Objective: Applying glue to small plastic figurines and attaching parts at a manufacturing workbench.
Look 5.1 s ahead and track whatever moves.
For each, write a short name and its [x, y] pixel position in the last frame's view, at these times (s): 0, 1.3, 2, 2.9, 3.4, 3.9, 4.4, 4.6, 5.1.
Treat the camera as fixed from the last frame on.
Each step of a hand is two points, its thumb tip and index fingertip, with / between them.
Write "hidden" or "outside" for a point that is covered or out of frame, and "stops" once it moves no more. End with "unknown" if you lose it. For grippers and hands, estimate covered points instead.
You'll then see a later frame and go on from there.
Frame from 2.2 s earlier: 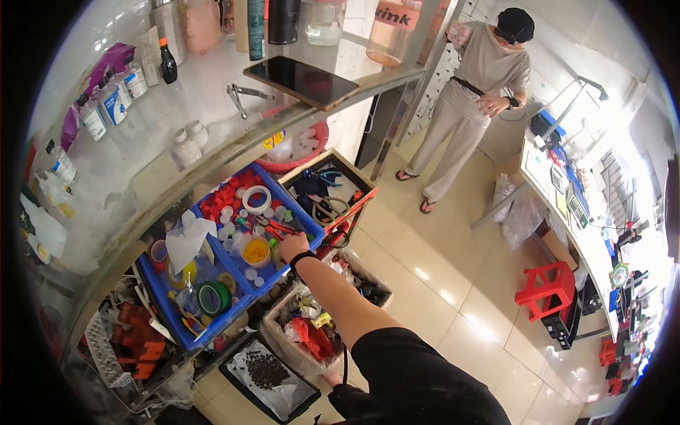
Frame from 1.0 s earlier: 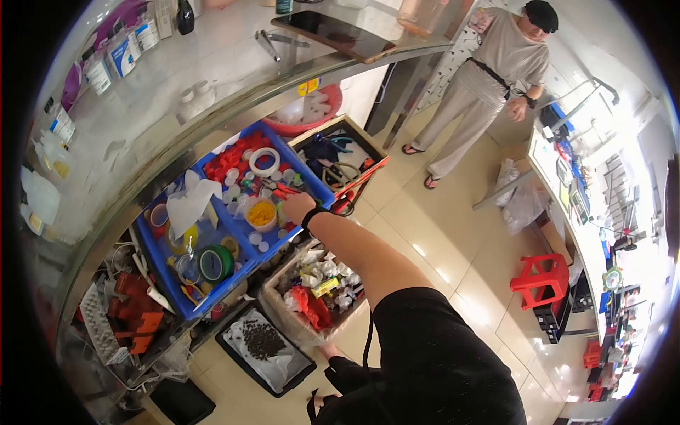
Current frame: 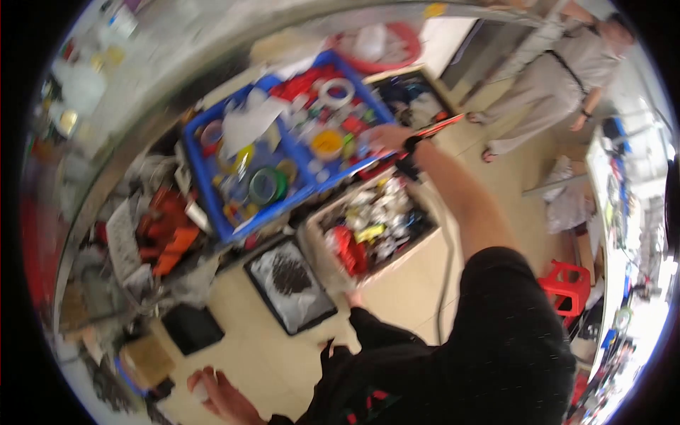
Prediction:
small white glue bottle: [201, 391] [298, 319] [268, 334] [264, 422] outside outside outside outside hidden
small clear plastic bag of tips: [370, 141] [317, 302] [335, 176] [264, 382] hidden hidden hidden hidden hidden
left hand: [205, 380]/[194, 372] [316, 309]/[302, 291] [289, 322]/[269, 308] [276, 419]/[263, 414] outside outside outside unknown
right hand: [369, 147]/[363, 146] [330, 301]/[324, 292] [352, 175]/[354, 167] [273, 388]/[251, 394] outside outside unknown

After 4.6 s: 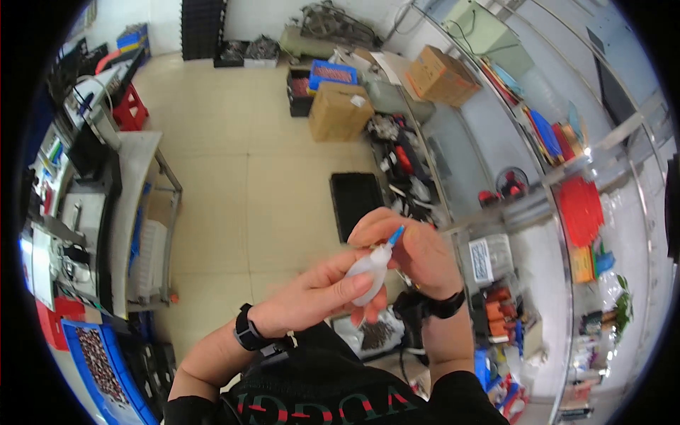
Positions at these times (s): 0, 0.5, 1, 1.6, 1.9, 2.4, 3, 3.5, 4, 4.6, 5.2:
small white glue bottle: [368, 274] [299, 66] [231, 7] outside outside outside [125, 7] [102, 40] [84, 61] [68, 76] [56, 91]
blue needle tip: [396, 236] [277, 44] outside outside outside outside [124, 5] [102, 39] [86, 57] [68, 70] hidden
red plastic stool: hidden [111, 64] [111, 64] [111, 64] [111, 64] [111, 64] [111, 64] [111, 64] [111, 64] [98, 79] hidden
left hand: [368, 276]/[393, 267] [299, 58]/[315, 69] [226, 1]/[241, 6] outside outside outside [128, 5]/[124, 8] [103, 40]/[100, 43] [85, 61]/[83, 63] [69, 75]/[68, 77] [57, 92]/[54, 93]
right hand: [406, 233]/[359, 246] [323, 28]/[300, 57] outside outside outside outside [134, 2]/[131, 8] [128, 53]/[128, 55] [100, 101]/[100, 105] [110, 71]/[112, 70] unknown

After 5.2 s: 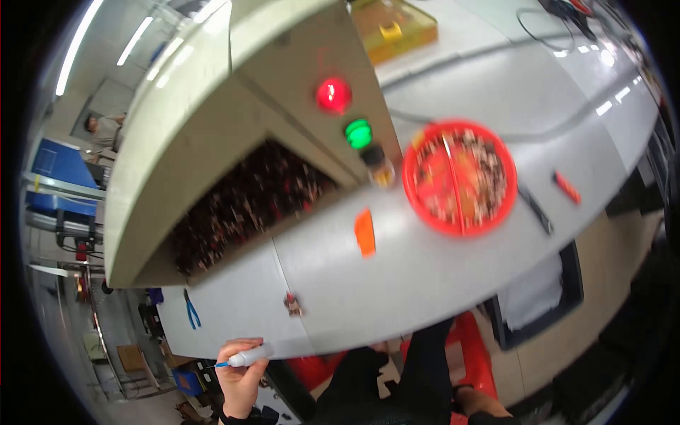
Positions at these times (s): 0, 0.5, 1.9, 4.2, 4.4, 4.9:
small white glue bottle: [251, 356] [249, 322] [384, 288] [408, 317] [397, 319] [391, 330]
blue needle tip: [222, 364] [220, 333] [390, 276] [403, 308] [387, 311] [367, 328]
brown figurine with red bow: [293, 305] [293, 305] [293, 305] [334, 326] [333, 329] [340, 326]
left hand: [268, 360]/[249, 346] [264, 325]/[244, 310] outside [321, 326]/[329, 298] [327, 331]/[329, 301] [347, 339]/[336, 301]

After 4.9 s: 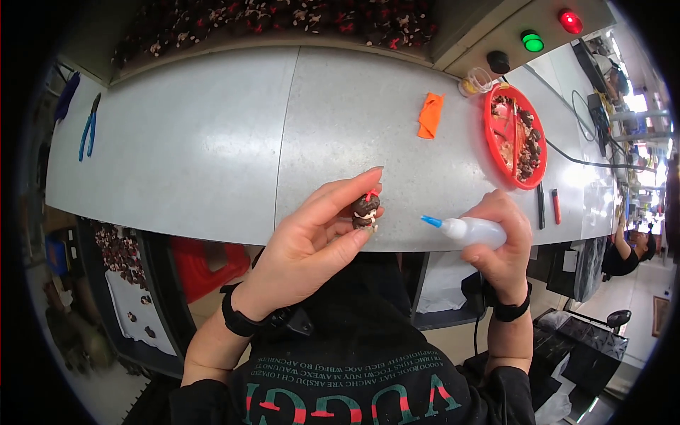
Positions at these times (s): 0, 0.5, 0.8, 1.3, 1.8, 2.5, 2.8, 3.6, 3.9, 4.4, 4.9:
small white glue bottle: [475, 232] [449, 230] [447, 230] [448, 231] [449, 229] [493, 147] [492, 129] stops
blue needle tip: [431, 221] [398, 225] [395, 225] [395, 224] [394, 224] [511, 142] [506, 118] [523, 121] stops
brown figurine with red bow: [367, 210] [357, 213] [355, 213] [350, 214] [371, 218] [399, 222] [405, 223] [417, 246] [419, 240] [419, 242] [415, 236]
right hand: [449, 258]/[470, 218] [426, 253]/[448, 221] [425, 254]/[445, 221] [425, 254]/[448, 221] [426, 255]/[451, 220] [485, 154]/[496, 148] [487, 141]/[499, 131] [388, 232]/[395, 198] [386, 235]/[390, 197] [385, 238]/[390, 204] [384, 236]/[391, 202]

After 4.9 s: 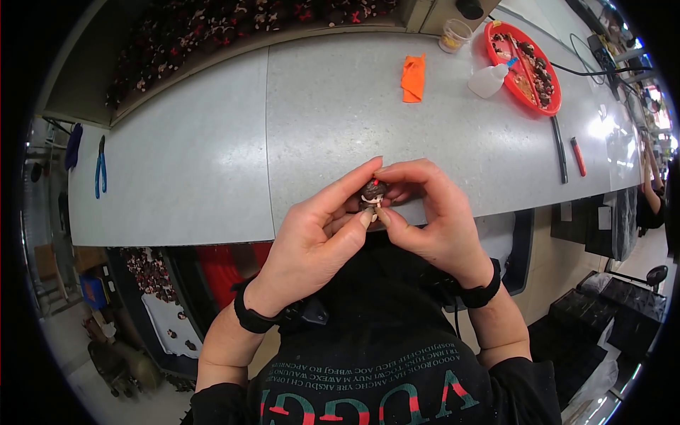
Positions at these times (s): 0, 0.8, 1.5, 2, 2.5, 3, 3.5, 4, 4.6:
left hand: [360, 221]/[374, 161] [352, 210]/[359, 162] [353, 209]/[358, 160] [362, 215]/[371, 159] [371, 220]/[374, 165] [362, 217]/[369, 156] [362, 218]/[372, 159] [359, 219]/[371, 160] [362, 223]/[375, 166]
right hand: [385, 213]/[382, 175] [370, 217]/[369, 178] [369, 215]/[368, 180] [380, 213]/[380, 180] [391, 204]/[388, 175] [386, 212]/[380, 171] [384, 212]/[382, 174] [383, 213]/[382, 172] [383, 218]/[388, 183]

